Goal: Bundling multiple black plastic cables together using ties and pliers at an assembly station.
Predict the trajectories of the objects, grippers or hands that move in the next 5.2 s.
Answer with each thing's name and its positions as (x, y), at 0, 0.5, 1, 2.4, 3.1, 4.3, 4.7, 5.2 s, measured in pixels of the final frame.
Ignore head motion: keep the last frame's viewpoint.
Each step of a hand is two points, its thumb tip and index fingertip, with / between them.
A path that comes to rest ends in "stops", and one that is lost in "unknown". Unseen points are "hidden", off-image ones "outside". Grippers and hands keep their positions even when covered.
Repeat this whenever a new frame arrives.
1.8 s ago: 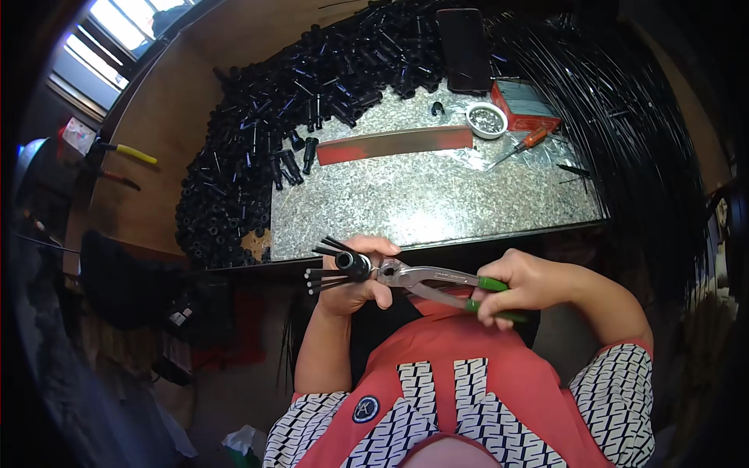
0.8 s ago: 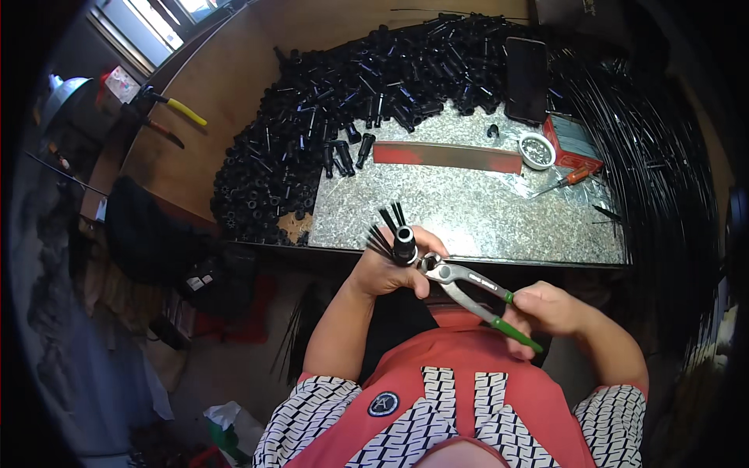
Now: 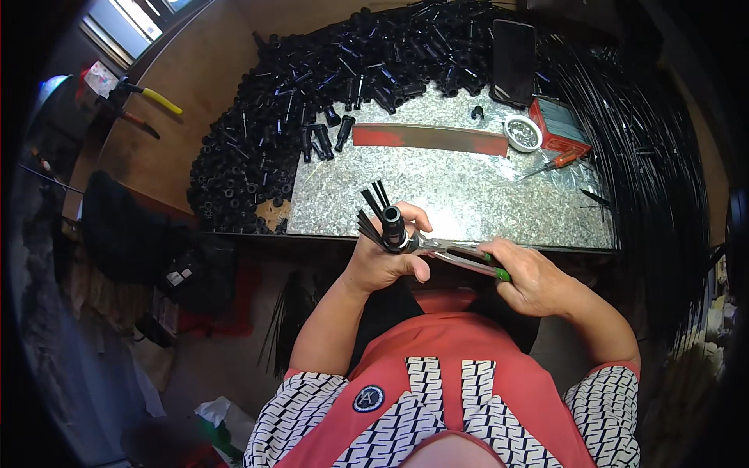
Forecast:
green-handled pincer pliers: (463, 255) (471, 234) (500, 113) (449, 205) (476, 176) (435, 197) (415, 212) (402, 254)
bundle of black rods: (386, 226) (382, 224) (370, 224) (394, 220) (387, 234) (368, 236) (364, 236) (310, 233)
left hand: (428, 278)/(425, 227) (426, 270)/(412, 216) (422, 255)/(398, 210) (441, 255)/(408, 200) (438, 266)/(419, 212) (410, 275)/(390, 205) (403, 279)/(392, 205) (350, 272)/(366, 214)
right hand: (500, 280)/(483, 250) (493, 253)/(501, 244) (531, 135)/(529, 134) (426, 237)/(425, 233) (430, 217)/(427, 218) (402, 249)/(397, 243) (395, 253)/(398, 247) (470, 265)/(441, 220)

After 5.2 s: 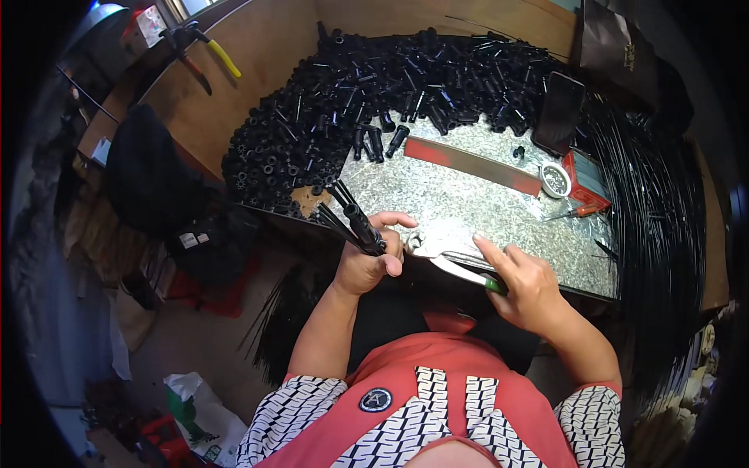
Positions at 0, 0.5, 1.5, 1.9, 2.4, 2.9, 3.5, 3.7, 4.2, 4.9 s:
green-handled pincer pliers: (459, 259) (461, 263) (466, 267) (463, 268) (474, 233) (504, 217) stops
bundle of black rods: (357, 225) (384, 230) (392, 230) (391, 231) (368, 209) (375, 248) (620, 273) (510, 271) (480, 276) (504, 252)
left hand: (394, 269)/(411, 219) (419, 281)/(437, 241) (430, 280)/(433, 244) (437, 263)/(429, 254) (409, 214)/(395, 227) (296, 176)/(320, 212) (455, 344)/(461, 339) (486, 286)/(481, 238) (499, 232)/(501, 223) (527, 206)/(520, 206)
right hand: (493, 286)/(480, 239) (501, 276)/(484, 236) (509, 292)/(488, 251) (512, 289)/(484, 253) (492, 265)/(494, 221) (426, 345)/(418, 308) (544, 300)/(537, 290) (467, 308)/(479, 307) (452, 318)/(463, 300) (513, 231)/(514, 230)

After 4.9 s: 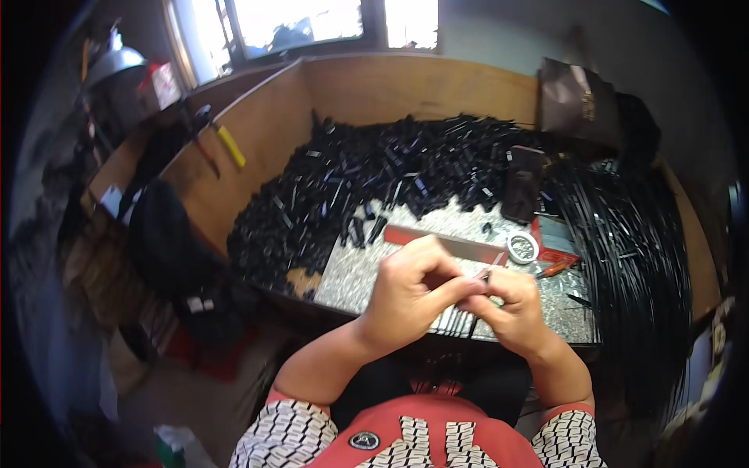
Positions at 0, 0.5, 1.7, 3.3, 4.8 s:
bundle of black rods: (456, 322) (471, 320) (450, 315) (446, 310) (447, 318)
black plastic end cap: hidden hidden (417, 238) (431, 241) (438, 263)
left hand: (471, 283)/(463, 284) (341, 254)/(338, 245) (409, 254)/(415, 222) (420, 262)/(436, 227) (427, 273)/(436, 251)
right hand: (466, 304)/(468, 303) (482, 291)/(476, 295) (447, 280)/(445, 286) (445, 272)/(442, 279) (440, 279)/(432, 291)

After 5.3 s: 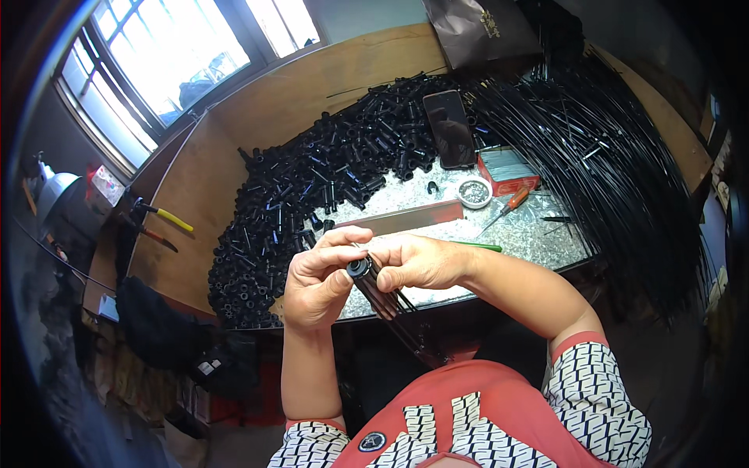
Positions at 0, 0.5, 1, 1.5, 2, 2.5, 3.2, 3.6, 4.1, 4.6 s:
green-handled pincer pliers: (473, 246) (473, 246) (473, 246) (473, 246) (473, 246) (447, 250) (452, 232) (428, 273) (428, 284) (433, 330)
bundle of black rods: (390, 304) (384, 302) (388, 288) (362, 286) (363, 304) (352, 305) (366, 308) (367, 320) (380, 316) (378, 331)
black plastic end cap: (358, 267) (349, 265) (346, 240) (329, 263) (332, 286) (339, 296) (363, 301) (364, 315) (376, 314) (375, 329)
left hand: (347, 282)/(358, 254) (339, 277)/(352, 250) (337, 242)/(331, 209) (343, 274)/(336, 250) (356, 278)/(347, 273) (353, 284)/(347, 286) (379, 291)/(360, 275) (410, 319)/(364, 285) (415, 311)/(385, 292) (417, 351)/(395, 314)
right hand: (375, 280)/(373, 292) (369, 276)/(364, 283) (363, 275)/(375, 271) (361, 293)/(376, 282) (380, 309)/(395, 292) (464, 271)/(476, 256) (476, 263)/(476, 265) (468, 249)/(472, 244) (472, 258)/(469, 252) (478, 346)/(479, 324)

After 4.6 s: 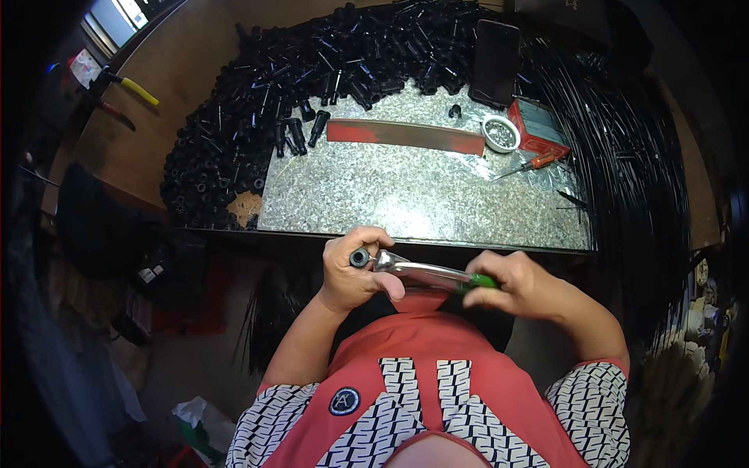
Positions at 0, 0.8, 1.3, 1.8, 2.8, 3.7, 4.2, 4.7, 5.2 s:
green-handled pincer pliers: (431, 275) (427, 268) (434, 262) (420, 264) (486, 106) (475, 110) (484, 157) (444, 159) (418, 205)
bundle of black rods: (362, 260) (360, 255) (371, 250) (365, 252) (359, 248) (368, 249) (388, 257) (380, 258) (369, 252)
black plastic end cap: (358, 257) (355, 252) (366, 248) (361, 249) (356, 246) (366, 247) (386, 254) (379, 255) (368, 248)
left hand: (407, 297)/(385, 242) (397, 299)/(382, 250) (411, 298)/(395, 243) (400, 293)/(391, 238) (410, 271)/(376, 211) (416, 270)/(381, 213) (440, 284)/(409, 207) (430, 286)/(399, 203) (415, 282)/(375, 195)
right hand: (470, 305)/(477, 281) (466, 293)/(474, 258) (481, 285)/(461, 244) (465, 290)/(445, 265) (512, 130)/(516, 126) (469, 154)/(470, 150) (430, 202)/(431, 192) (410, 205)/(405, 205) (389, 249)/(389, 244)

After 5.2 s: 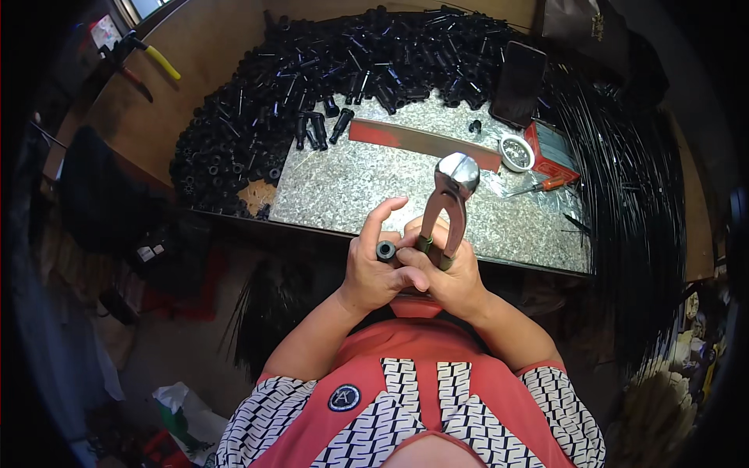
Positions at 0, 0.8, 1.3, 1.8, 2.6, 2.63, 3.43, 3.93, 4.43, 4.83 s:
green-handled pincer pliers: (445, 213) (430, 214) (423, 253) (429, 259) (428, 257) (429, 256) (422, 277) (423, 279) (463, 239) (456, 213)
bundle of black rods: (386, 254) (378, 252) (333, 241) (366, 245) (363, 244) (363, 243) (362, 256) (363, 257) (159, 273) (182, 300)
black plastic end cap: (385, 250) (375, 248) (326, 235) (361, 241) (357, 239) (357, 239) (358, 251) (359, 252) (49, 290) (177, 298)
left hand: (429, 288)/(395, 199) (415, 289)/(387, 199) (367, 270)/(342, 187) (420, 273)/(383, 196) (413, 273)/(376, 193) (411, 274)/(376, 194) (402, 268)/(388, 205) (408, 274)/(393, 213) unknown
right hand: (406, 253)/(406, 248) (394, 254)/(396, 244) (462, 281)/(446, 231) (472, 272)/(461, 229) (474, 270)/(457, 227) (475, 271)/(456, 229) (471, 299)/(443, 259) (474, 298)/(448, 259) (489, 267)/(473, 218) (474, 238)/(468, 194)

